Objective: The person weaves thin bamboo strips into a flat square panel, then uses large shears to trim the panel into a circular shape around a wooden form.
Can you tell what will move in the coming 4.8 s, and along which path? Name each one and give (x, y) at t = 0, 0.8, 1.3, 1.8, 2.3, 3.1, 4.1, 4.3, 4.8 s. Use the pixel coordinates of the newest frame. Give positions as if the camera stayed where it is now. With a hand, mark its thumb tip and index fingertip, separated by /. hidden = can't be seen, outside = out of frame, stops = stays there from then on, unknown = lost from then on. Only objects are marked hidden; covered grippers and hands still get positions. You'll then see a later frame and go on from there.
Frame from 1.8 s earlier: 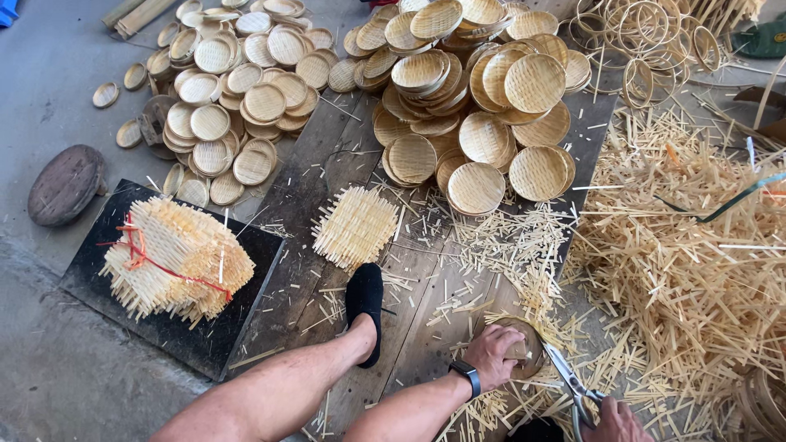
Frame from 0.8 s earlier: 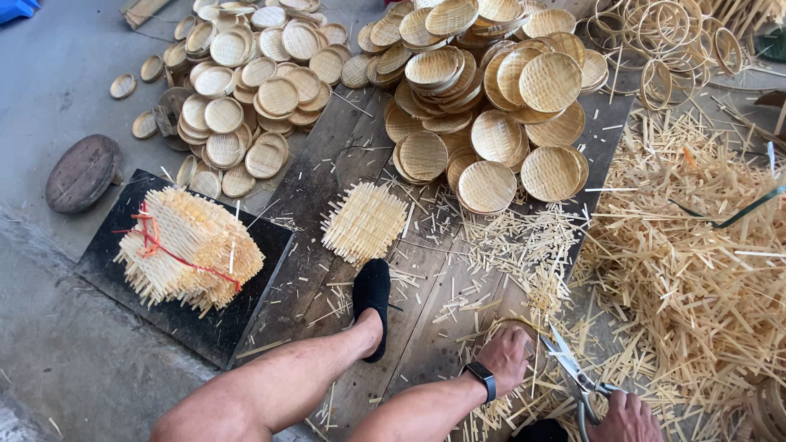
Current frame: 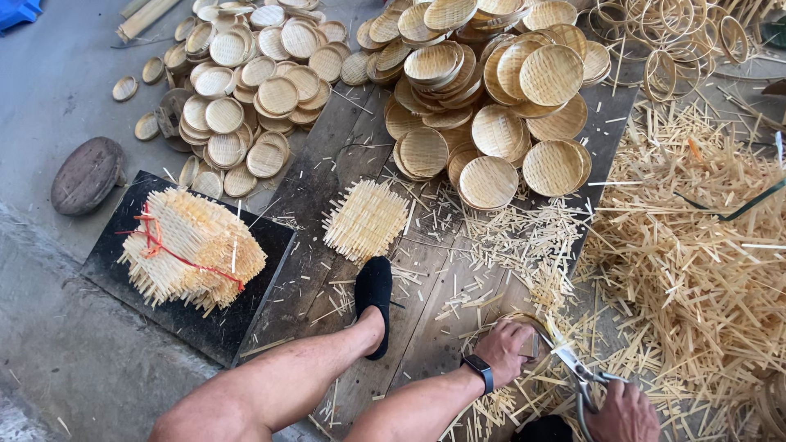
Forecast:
large metal shears: (581, 373) (584, 371) (581, 370) (573, 367) (574, 364) (607, 363) (640, 387) (644, 380) (647, 374)
round wooden form with block handle: (523, 344) (525, 347) (528, 349) (521, 343) (525, 336) (576, 308) (565, 347) (559, 374) (559, 374)
round woven bamboo dish: (523, 344) (527, 340) (528, 342) (521, 341) (518, 338) (506, 331) (523, 357) (522, 359) (523, 380)
left hand: (519, 359)/(528, 332) (531, 357)/(530, 325) (528, 361)/(539, 331) (531, 364)/(538, 337) (525, 361)/(526, 330) (511, 366)/(526, 340) (531, 366)/(538, 333) (535, 341)/(529, 328) (542, 349)/(537, 347)
right hand: (582, 395)/(616, 389) (599, 388)/(617, 376) (589, 390)/(620, 379) (579, 393)/(610, 377) (575, 389)/(609, 385) (587, 403)/(614, 387) (614, 416)/(650, 419) (586, 388)/(603, 381) (551, 366)/(548, 366)

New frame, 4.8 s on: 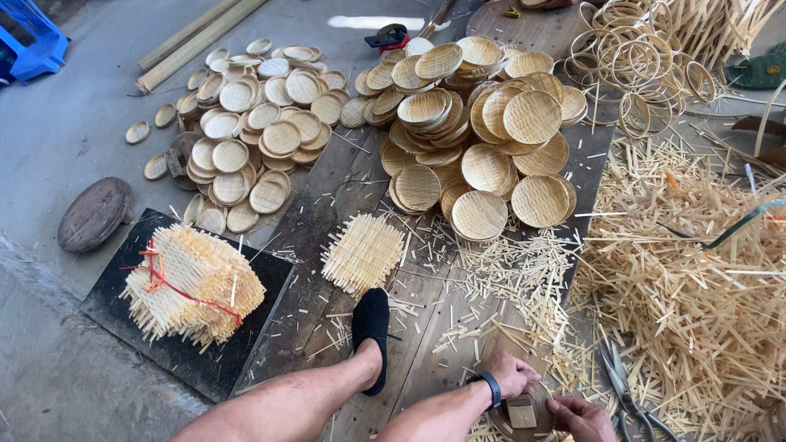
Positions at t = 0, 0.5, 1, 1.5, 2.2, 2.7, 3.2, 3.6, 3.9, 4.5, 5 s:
round wooden form with block handle: (521, 413) (521, 413) (521, 413) (521, 413) (536, 405) (541, 406) (515, 402) (512, 406) (513, 407) (513, 409) (509, 369)
round woven bamboo dish: (521, 411) (520, 407) (529, 384) (528, 388) (536, 389) (473, 336) (470, 294) (483, 282) (461, 96) stops
left hand: (538, 378)/(533, 377) (528, 373)/(523, 376) (510, 376)/(510, 376) (511, 384)/(512, 386) (528, 371)/(528, 368) (448, 300)/(459, 314) (433, 262)/(455, 268) (468, 251)/(471, 262) (467, 228)/(468, 237) (364, 285)/(349, 291) (346, 264)/(346, 267)
right hand: (548, 396)/(545, 396) (540, 408)/(545, 407) (541, 400)/(540, 402) (531, 392)/(530, 398) (522, 398)/(546, 397) (534, 407)/(556, 402) (490, 416)/(521, 403) (490, 417)/(521, 403) (496, 416)/(525, 402) (555, 406)/(546, 401) (525, 399)/(519, 402)

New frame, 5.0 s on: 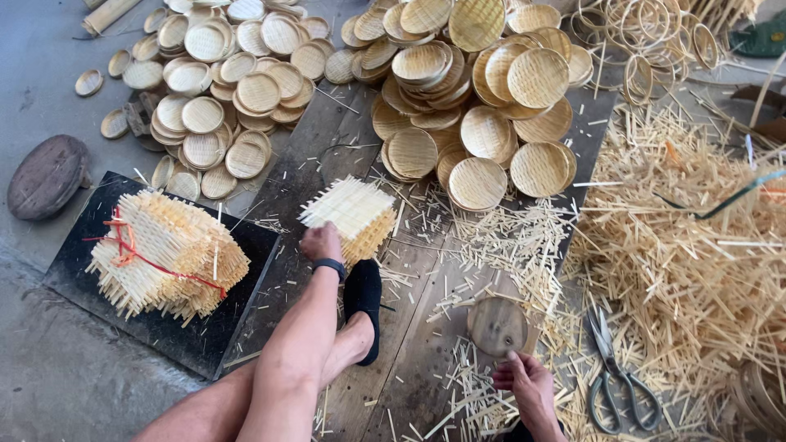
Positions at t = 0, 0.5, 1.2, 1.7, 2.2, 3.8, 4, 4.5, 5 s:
woven bamboo panel: (348, 209) (491, 319) (490, 325) (489, 331) (486, 336) (507, 333) stops
thin bamboo rim hoop: hidden hidden hidden hidden hidden (629, 409) outside outside (541, 326)
left hand: (328, 225)/(328, 227) (445, 313)/(443, 299) (459, 326)/(452, 313) (460, 332)/(452, 319) (459, 339)/(449, 317) (614, 365)/(623, 365) (643, 398)/(647, 397) (558, 310)/(554, 376) (505, 266)/(517, 288)
right hand: (513, 354)/(506, 357) (518, 343)/(514, 341) (509, 353)/(513, 349) (512, 355)/(515, 356) (572, 372)/(577, 372) outside outside/(727, 426) (568, 382)/(567, 368) (620, 323)/(592, 321)

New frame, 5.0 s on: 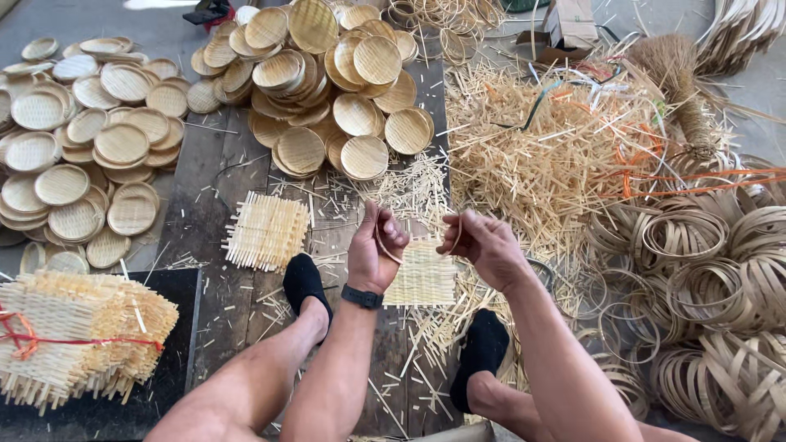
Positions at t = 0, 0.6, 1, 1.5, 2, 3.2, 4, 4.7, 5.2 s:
thin bamboo rim hoop: (418, 239) (427, 270) (425, 266) (424, 259) (412, 259) (403, 272) (416, 274) (423, 277) (422, 278)
left hand: (375, 204)/(390, 218) (415, 231)/(413, 245) (413, 234)/(407, 248) (407, 233)/(399, 249) (387, 253)/(385, 253) (372, 268)/(373, 265) (394, 265)/(388, 266) (431, 255)/(427, 245) (428, 248)/(424, 250)
right hand: (466, 211)/(450, 219) (447, 229)/(462, 252) (443, 232)/(457, 254) (445, 232)/(457, 250) (440, 255)/(444, 253) (425, 264)/(430, 261) (441, 271)/(447, 267) (414, 293)/(411, 304) (411, 297)/(410, 311)

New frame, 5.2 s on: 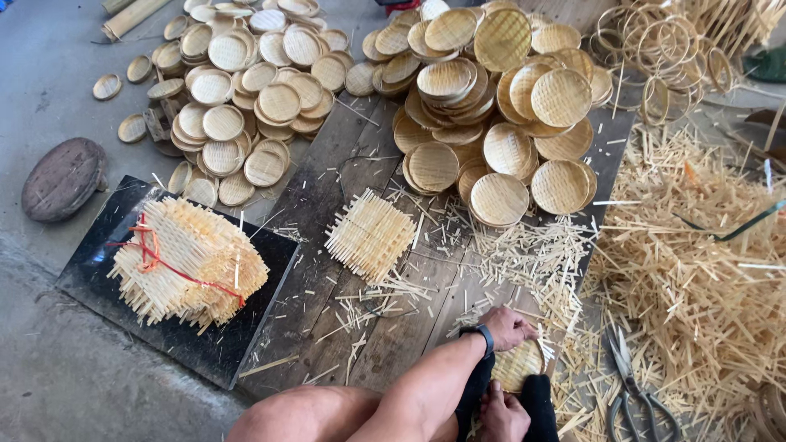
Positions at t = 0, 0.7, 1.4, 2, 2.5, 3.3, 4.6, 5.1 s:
large metal shears: (630, 387) (630, 387) (615, 373) (588, 418) (558, 383) stops
round wooden form with block handle: hidden hidden (496, 329) (504, 339) (509, 347) (510, 346) (515, 355) (519, 354)
woven bamboo panel: (516, 357) (513, 362) (504, 330) (510, 335) (512, 341) (512, 343) (514, 353) (515, 355)
thin bamboo rim hoop: (515, 363) (510, 365) (495, 331) (502, 340) (507, 347) (509, 348) (515, 354) (518, 354)
left hand: (537, 336)/(530, 335) (533, 344)/(525, 335) (486, 353)/(487, 338) (501, 354)/(516, 331) (500, 360)/(516, 335) (509, 363)/(516, 334) (500, 366)/(521, 345) (520, 379)/(530, 350)
right hand: (494, 376)/(487, 390) (551, 356)/(553, 370) (612, 413)/(629, 410) (571, 422)/(585, 436) (580, 400)/(591, 404) (578, 397)/(592, 402) (581, 405)/(594, 403) (575, 405)/(599, 403)

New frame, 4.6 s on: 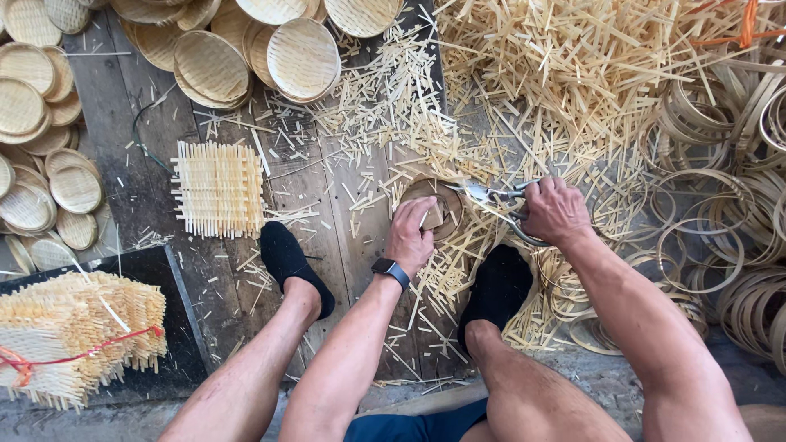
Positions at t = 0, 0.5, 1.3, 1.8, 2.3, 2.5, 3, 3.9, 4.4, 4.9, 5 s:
large metal shears: (496, 196) (497, 193) (497, 196) (493, 200) (487, 198) (525, 167) (540, 159) stops
round wooden form with block handle: (431, 211) (433, 209) (433, 215) (429, 217) (427, 216) (426, 219) (438, 227) (438, 227) (435, 240) stops
woven bamboo panel: (431, 209) (432, 209) (434, 215) (429, 217) (427, 216) (426, 219) (443, 231) (431, 227) (433, 234) stops
thin bamboo rim hoop: (431, 210) (433, 209) (436, 215) (430, 217) (427, 216) (426, 218) (442, 226) (431, 225) (435, 231) stops
left hand: (425, 229)/(431, 199) (447, 229)/(441, 199) (442, 233)/(435, 203) (436, 231)/(441, 208) (429, 231)/(445, 220) (433, 232)/(434, 208) (421, 214)/(416, 207) (412, 241)/(412, 228) (433, 210)/(431, 203) (429, 211)/(432, 211) (430, 212)/(432, 211)
right hand: (522, 206)/(536, 193) (516, 209)/(541, 190) (526, 204)/(543, 196) (521, 208)/(533, 195) (516, 208)/(532, 203) (534, 196)/(563, 188) (464, 214)/(467, 213) (460, 224)/(471, 227) (424, 258)/(444, 234) stops

